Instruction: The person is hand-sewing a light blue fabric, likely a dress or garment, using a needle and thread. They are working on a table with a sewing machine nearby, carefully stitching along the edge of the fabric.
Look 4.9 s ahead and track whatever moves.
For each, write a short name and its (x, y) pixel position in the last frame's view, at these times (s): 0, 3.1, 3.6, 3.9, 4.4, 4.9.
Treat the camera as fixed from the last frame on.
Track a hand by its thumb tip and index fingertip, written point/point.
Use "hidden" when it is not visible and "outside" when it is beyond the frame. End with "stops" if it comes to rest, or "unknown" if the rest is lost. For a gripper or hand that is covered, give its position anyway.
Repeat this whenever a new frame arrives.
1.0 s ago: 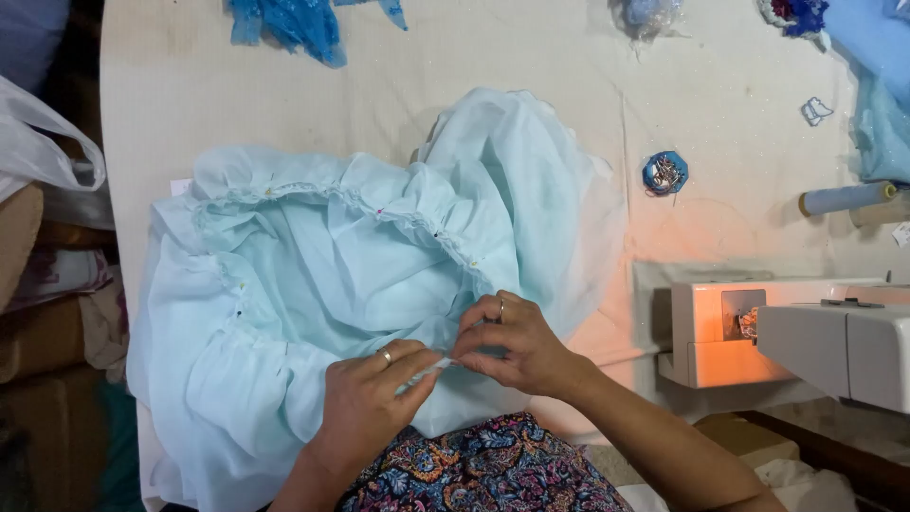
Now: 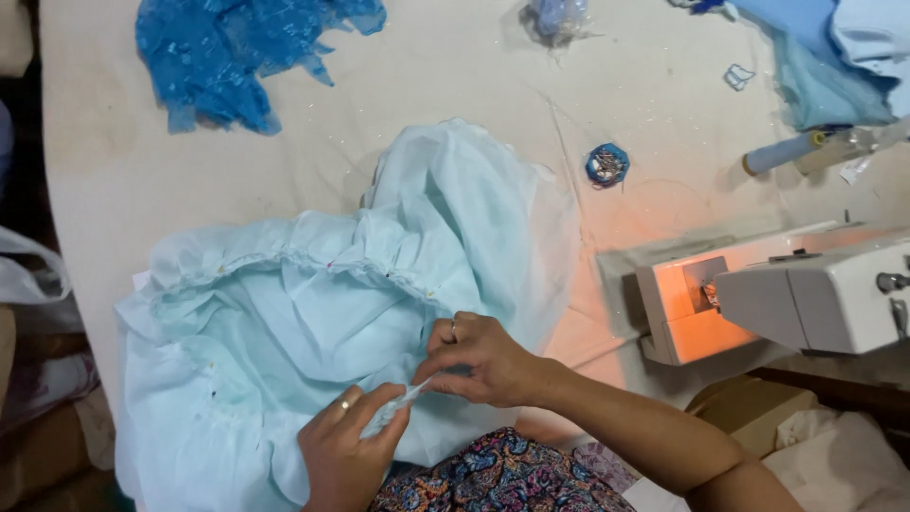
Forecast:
light blue gathered garment: (348, 313) (380, 261) (324, 326) (312, 344) stops
small sewing pin: hidden (624, 158) (393, 369) (370, 385) stops
left hand: (400, 393)/(399, 389) (406, 366)/(412, 354) (395, 372)/(397, 368) (390, 386)/(394, 384) (386, 388)/(391, 385) (388, 396)/(396, 389)
right hand: (424, 389)/(415, 383) (630, 140)/(631, 144) (403, 366)/(402, 356) (380, 379)/(376, 374) stops

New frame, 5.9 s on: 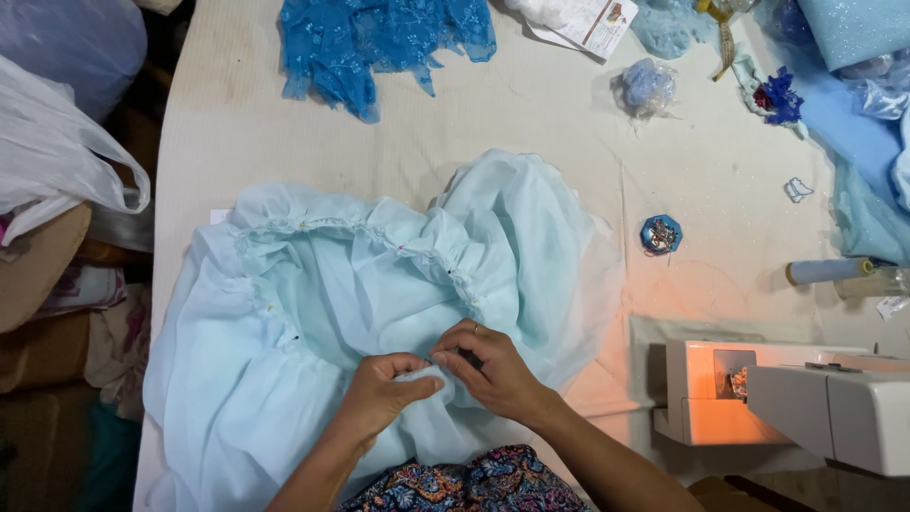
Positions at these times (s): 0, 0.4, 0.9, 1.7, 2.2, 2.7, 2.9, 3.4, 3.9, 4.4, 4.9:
light blue gathered garment: (381, 313) (381, 312) (382, 313) (389, 330) (394, 340) (466, 401) (427, 357) (387, 312) (389, 313) (395, 314) (397, 315)
left hand: (442, 381)/(439, 372) (442, 391)/(438, 377) (441, 392)/(431, 384) (323, 432)/(336, 367) (264, 407)/(285, 356) (641, 247)/(762, 277) (409, 281)/(408, 233) (362, 395)/(372, 346) (455, 402)/(448, 364) (459, 409)/(460, 393) (460, 409)/(456, 405)
right hand: (439, 357)/(433, 354) (443, 409)/(430, 363) (445, 412)/(432, 373) (449, 478)/(460, 444) (492, 459)/(495, 446) outside (651, 488)/(648, 457) (512, 387)/(509, 379) (522, 376)/(496, 361) (489, 403)/(486, 399) (492, 411)/(494, 404)

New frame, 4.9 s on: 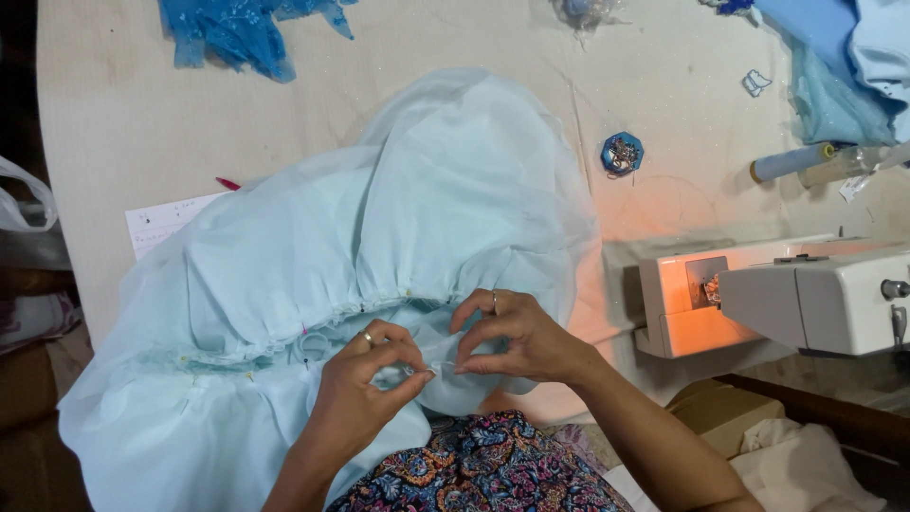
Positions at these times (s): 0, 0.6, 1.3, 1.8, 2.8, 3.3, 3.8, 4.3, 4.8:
left hand: (428, 376)/(423, 373) (422, 353)/(417, 349) (426, 361)/(425, 361) (428, 362)/(423, 353) (422, 365)/(423, 358) (422, 366)/(423, 368) (435, 383)/(418, 355) (417, 358)/(422, 362) (414, 354)/(423, 361)
right hand: (459, 372)/(460, 365) (451, 355)/(454, 336) (453, 361)/(456, 340) (449, 360)/(449, 342) (453, 365)/(456, 362) (450, 370)/(448, 357) (451, 372)/(451, 370) (450, 376)/(450, 372) (444, 373)/(456, 363)

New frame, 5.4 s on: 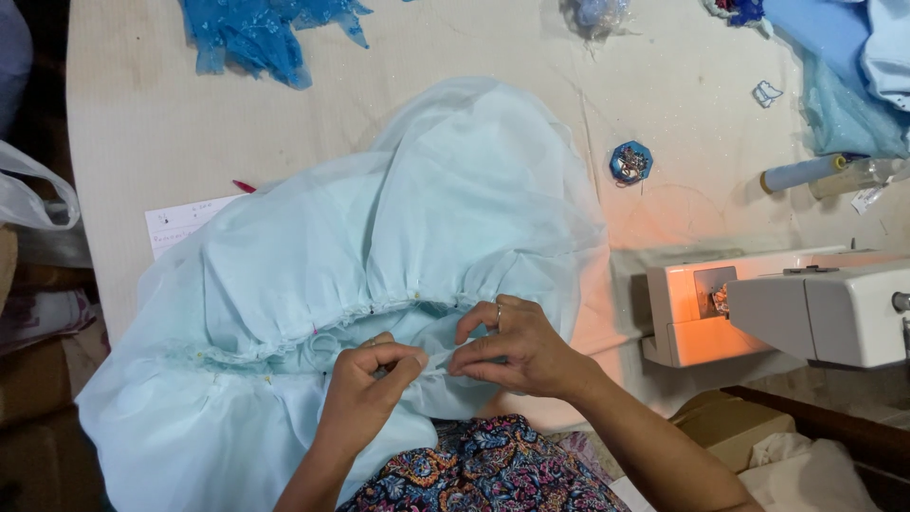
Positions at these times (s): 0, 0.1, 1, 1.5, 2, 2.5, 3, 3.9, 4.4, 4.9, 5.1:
left hand: (423, 357)/(431, 366) (422, 356)/(431, 365) (428, 363)/(436, 373) (445, 395)/(436, 379) (412, 379)/(431, 395) (452, 398)/(461, 361) (400, 382)/(429, 367) (417, 371)/(439, 368) (396, 388)/(421, 403) (435, 396)/(444, 381) (456, 393)/(449, 372)
right hand: (458, 371)/(449, 371) (459, 376)/(451, 377) (468, 393)/(456, 393) (471, 408)/(462, 403) (486, 415)/(466, 409) (480, 413)/(472, 410) (471, 416)/(462, 416) (463, 386)/(466, 383) (465, 392)/(459, 387) (472, 381)/(464, 379) (472, 382)/(466, 381)

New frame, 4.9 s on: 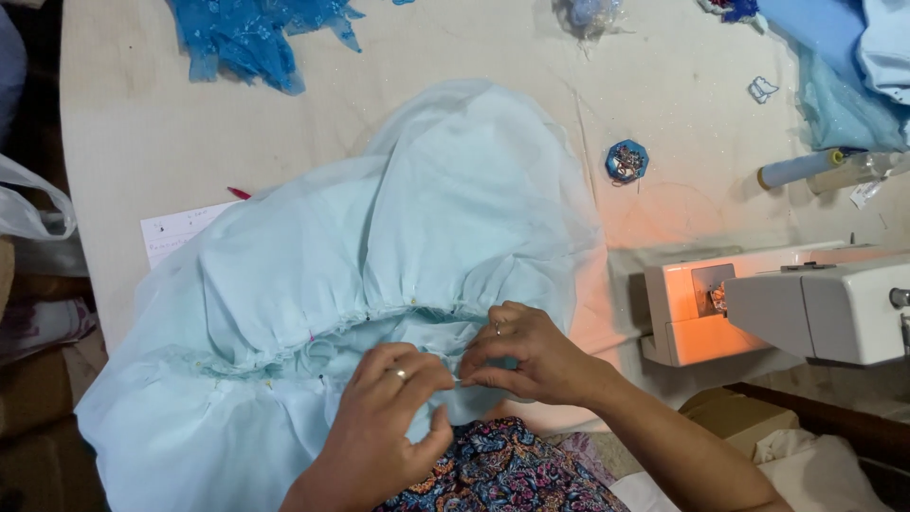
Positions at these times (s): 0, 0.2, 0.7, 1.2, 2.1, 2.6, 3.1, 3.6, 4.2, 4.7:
left hand: (432, 397)/(441, 382) (455, 393)/(447, 373) (453, 402)/(458, 400) (451, 402)/(459, 399) (443, 383)/(437, 390) (439, 381)/(434, 394) (439, 385)/(443, 393) (442, 398)/(447, 399) (438, 377)/(440, 387) (432, 383)/(430, 384)
right hand: (469, 380)/(462, 379) (469, 382)/(463, 381) (495, 363)/(477, 341) (506, 359)/(476, 350) (480, 368)/(470, 362) (484, 379)/(474, 375) (480, 393)/(477, 374) (455, 356)/(446, 350) (452, 379)/(441, 374) (485, 402)/(484, 348)

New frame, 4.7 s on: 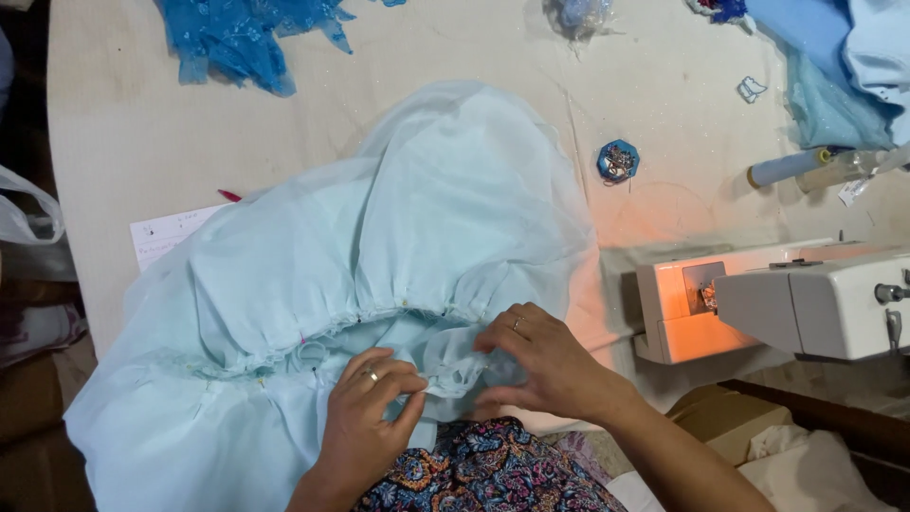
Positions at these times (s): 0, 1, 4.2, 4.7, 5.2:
light blue gathered garment: (341, 302) (353, 290) hidden (361, 268) (337, 321)
small sewing pin: hidden hidden (645, 146) (445, 321) (415, 324)
right hand: (477, 404)/(477, 349) (506, 357)/(496, 353) (650, 137)/(655, 130) (462, 332)/(457, 318) (428, 318)/(425, 312)

